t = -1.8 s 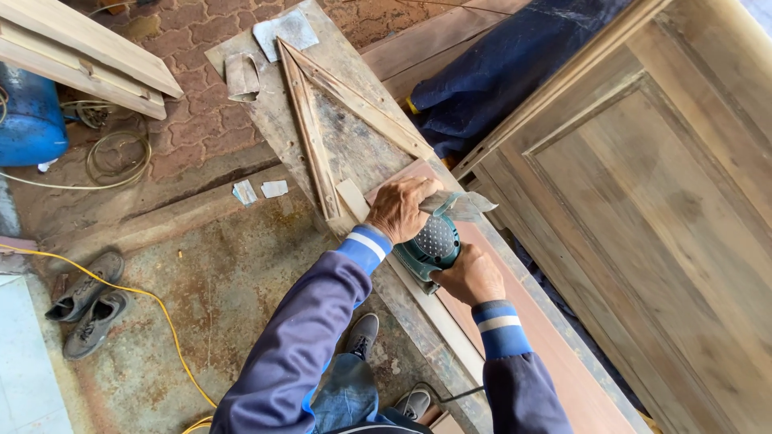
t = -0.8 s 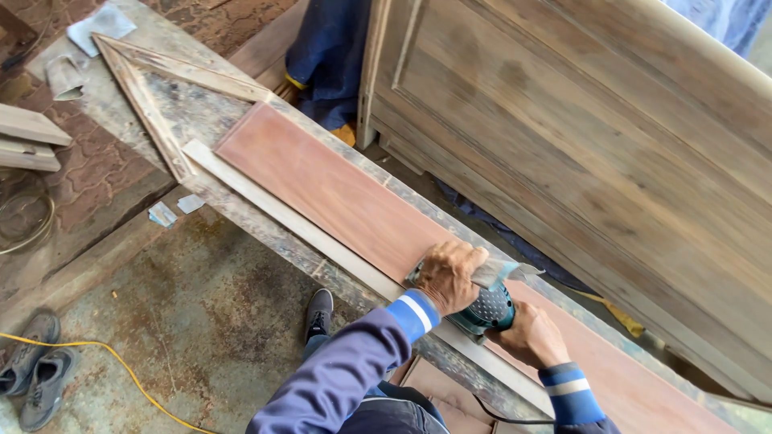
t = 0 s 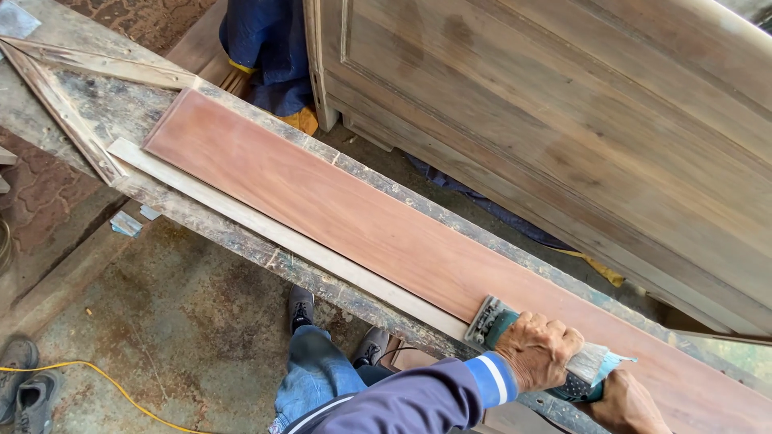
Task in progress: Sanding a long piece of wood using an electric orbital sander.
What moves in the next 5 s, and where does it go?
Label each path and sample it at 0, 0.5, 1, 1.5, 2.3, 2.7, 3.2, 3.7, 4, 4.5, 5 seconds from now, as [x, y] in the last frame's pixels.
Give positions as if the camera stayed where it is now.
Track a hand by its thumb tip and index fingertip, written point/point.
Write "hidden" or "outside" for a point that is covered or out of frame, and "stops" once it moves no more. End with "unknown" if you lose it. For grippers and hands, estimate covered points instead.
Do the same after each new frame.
teal electric orbital sander: [557, 364] [536, 351] [465, 316] [386, 277] [265, 217] [340, 252] [363, 262] [273, 223] [214, 186] [155, 150] [202, 175]
left hand: [563, 352]/[569, 337] [537, 342]/[543, 328] [465, 302]/[467, 285] [373, 248]/[378, 233] [247, 177]/[244, 172] [331, 212]/[325, 214] [351, 232]/[353, 216] [260, 186]/[257, 174] [198, 150]/[195, 138] [135, 121]/[130, 96] [182, 131]/[181, 132]
right hand: [569, 396]/[587, 368] [549, 382]/[564, 352] [480, 343]/[492, 316] [403, 305]/[422, 281] [287, 247]/[301, 228] [357, 282]/[371, 259] [376, 291]/[392, 276] [284, 249]/[303, 232] [228, 215]/[245, 197] [169, 179]/[188, 164] [218, 205]/[234, 190]

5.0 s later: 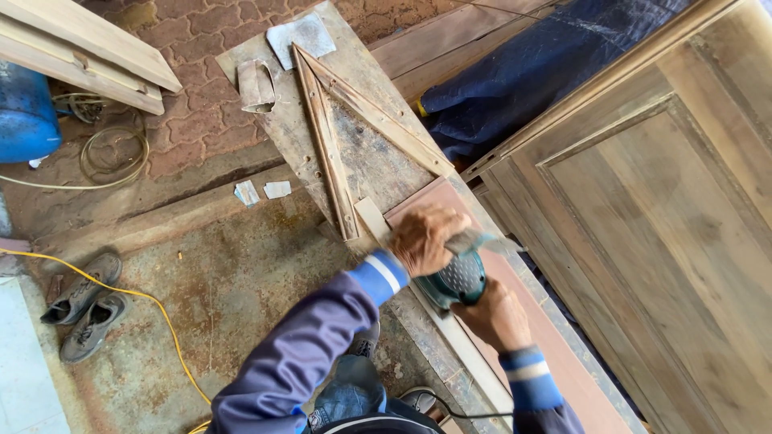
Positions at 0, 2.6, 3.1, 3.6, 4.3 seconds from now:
teal electric orbital sander: [455, 274] [532, 399] [458, 292] [460, 274] [500, 270]
left hand: [462, 231]/[458, 229] [537, 383]/[542, 367] [470, 264]/[464, 252] [475, 250]/[467, 233] [508, 239]/[510, 231]

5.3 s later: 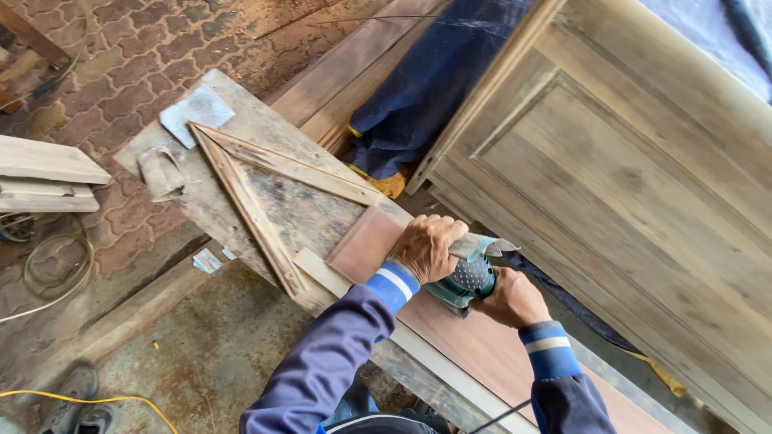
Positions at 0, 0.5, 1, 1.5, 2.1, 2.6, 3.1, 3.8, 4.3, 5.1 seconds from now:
teal electric orbital sander: [463, 271] [602, 381] outside outside [612, 395] [638, 426] outside [477, 304] [391, 239] [432, 304]
left hand: [453, 245]/[460, 234] [607, 356]/[609, 346] outside outside [617, 372]/[616, 357] [652, 414]/[652, 397] [646, 422]/[642, 409] [472, 275]/[473, 263] [381, 202]/[381, 194] [425, 272]/[425, 264]
right hand: [474, 304]/[482, 286] [606, 410]/[614, 391] outside outside [619, 424]/[621, 388] outside/[643, 418] unknown

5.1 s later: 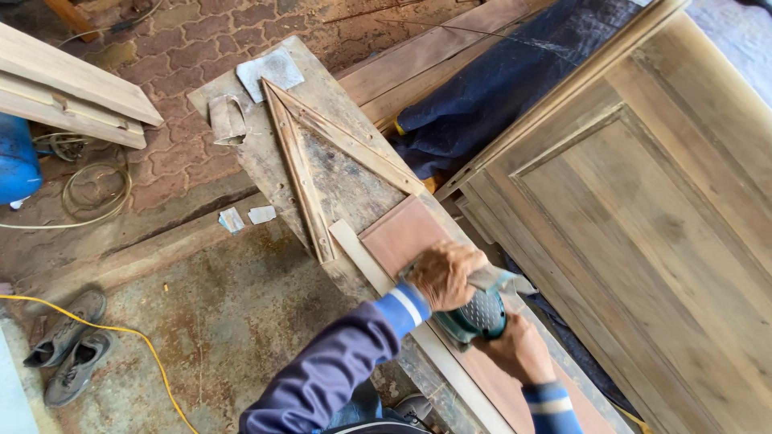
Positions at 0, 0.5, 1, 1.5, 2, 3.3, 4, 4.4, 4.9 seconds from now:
teal electric orbital sander: [474, 307] [506, 368] [510, 350] outside outside outside outside outside outside
left hand: [475, 275]/[476, 267] [512, 340]/[515, 331] [523, 313]/[522, 308] outside outside outside outside [648, 416]/[638, 413] outside
right hand: [472, 338]/[488, 319] [506, 401]/[520, 387] [522, 395]/[520, 378] outside outside outside outside outside outside

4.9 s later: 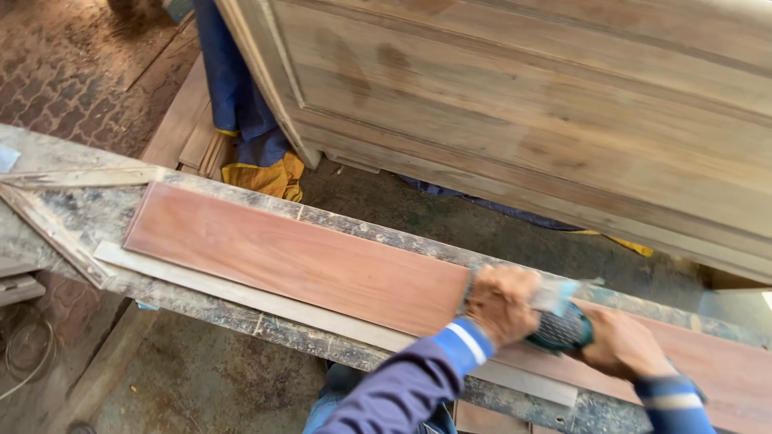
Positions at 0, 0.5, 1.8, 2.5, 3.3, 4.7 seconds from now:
teal electric orbital sander: [552, 323] [540, 314] [528, 384] outside outside outside
left hand: [536, 291]/[530, 289] [523, 284]/[519, 280] [530, 349]/[528, 343] outside outside outside
right hand: [564, 346]/[566, 317] [548, 341]/[562, 321] [552, 420]/[548, 385] outside outside outside

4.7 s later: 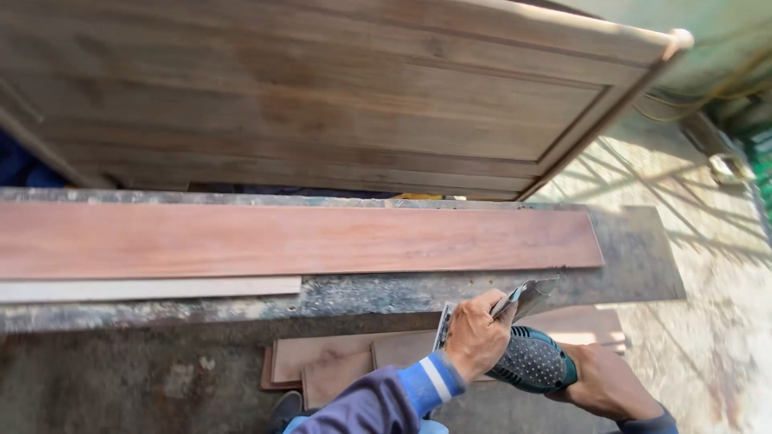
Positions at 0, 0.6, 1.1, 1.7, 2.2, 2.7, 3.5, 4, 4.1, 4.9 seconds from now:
teal electric orbital sander: [525, 357] [544, 261] [517, 262] [471, 261] [385, 259] [296, 267] [415, 258] [528, 256] [529, 252] [459, 238]
left hand: [514, 302]/[505, 312] [529, 224]/[524, 227] [503, 241]/[499, 233] [450, 239]/[444, 230] [354, 228]/[350, 226] [253, 233]/[255, 240] [385, 226]/[381, 225] [516, 228]/[510, 222] [521, 222]/[518, 221] [434, 204]/[431, 203]
right hand: [543, 392]/[546, 359] [562, 283]/[558, 263] [537, 282]/[539, 267] [494, 280]/[498, 265] [411, 278]/[419, 261] [331, 281]/[341, 267] [438, 278]/[444, 263] [549, 271]/[543, 257] [553, 263]/[546, 248] [480, 257]/[481, 241]

